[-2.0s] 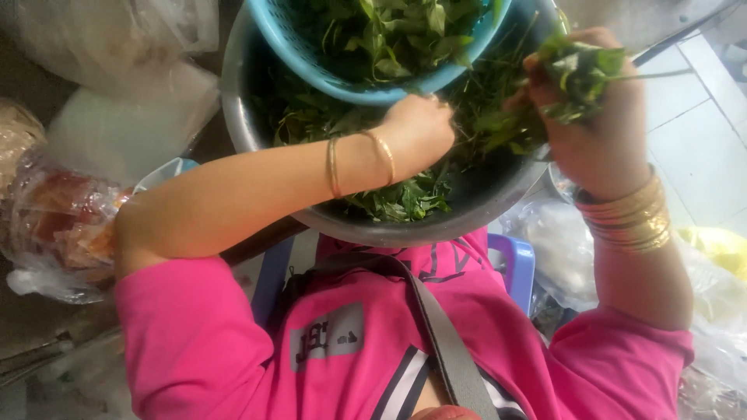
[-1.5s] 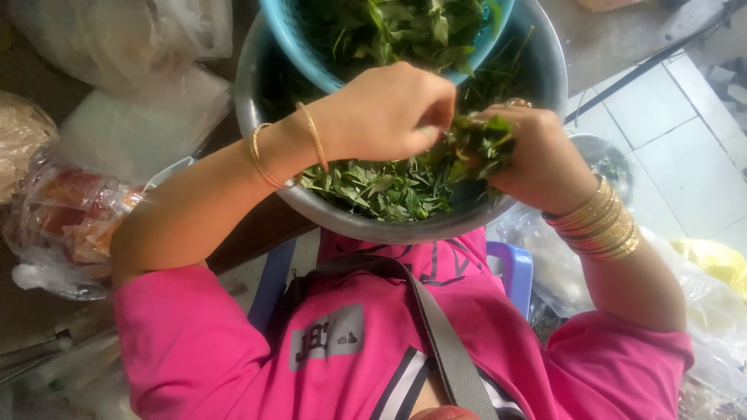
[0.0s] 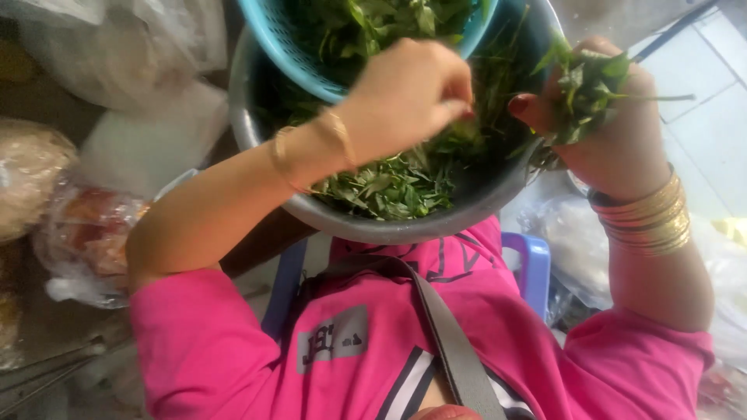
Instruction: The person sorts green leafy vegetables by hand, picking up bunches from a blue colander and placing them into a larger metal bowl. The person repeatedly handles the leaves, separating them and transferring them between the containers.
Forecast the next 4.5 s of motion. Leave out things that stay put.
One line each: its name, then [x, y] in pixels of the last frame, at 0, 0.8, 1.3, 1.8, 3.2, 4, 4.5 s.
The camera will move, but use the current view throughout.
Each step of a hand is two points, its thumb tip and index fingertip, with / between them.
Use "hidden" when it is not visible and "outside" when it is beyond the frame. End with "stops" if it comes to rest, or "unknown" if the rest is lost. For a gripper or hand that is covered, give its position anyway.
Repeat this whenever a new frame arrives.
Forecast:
bunch of green leafy stems: [580, 93] [483, 116] [495, 107] [624, 52] [459, 113] [598, 55] [578, 77]
left hand: [462, 115]/[454, 120] [452, 72]/[450, 66] [437, 28]/[444, 20] [484, 66]/[486, 74] [417, 82]/[408, 89] [467, 102]/[464, 90] [354, 134]/[354, 145]
right hand: [514, 99]/[557, 105] [448, 119]/[436, 76] [445, 115]/[448, 88] [610, 14]/[601, 23] [431, 112]/[428, 101] [600, 15]/[595, 17] [540, 45]/[542, 61]

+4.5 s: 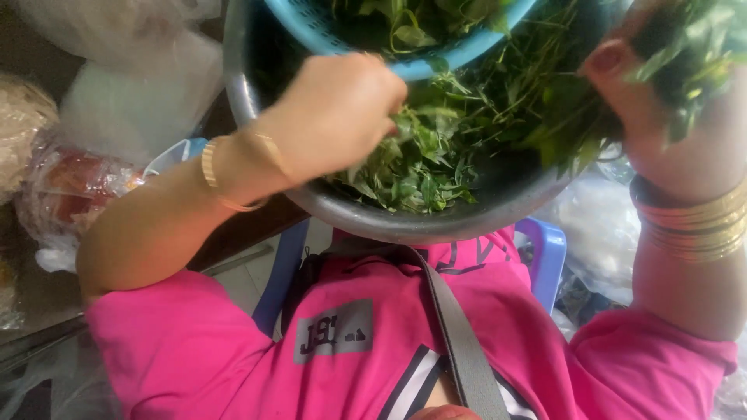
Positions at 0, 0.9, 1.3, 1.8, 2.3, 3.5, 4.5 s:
bunch of green leafy stems: [665, 72] [638, 85] [663, 95] [520, 108] [632, 105] [520, 131] [547, 103]
left hand: [372, 114]/[372, 127] [483, 130]/[467, 108] [486, 122]/[474, 124] [491, 103]/[474, 101] [503, 71]/[501, 73] [488, 109]/[462, 117] [485, 18]/[473, 27]
right hand: [624, 26]/[618, 45] [561, 79]/[610, 34] [583, 93]/[636, 48] [482, 125]/[486, 82] [576, 104]/[573, 97] [490, 127]/[505, 99] [527, 96]/[513, 46]

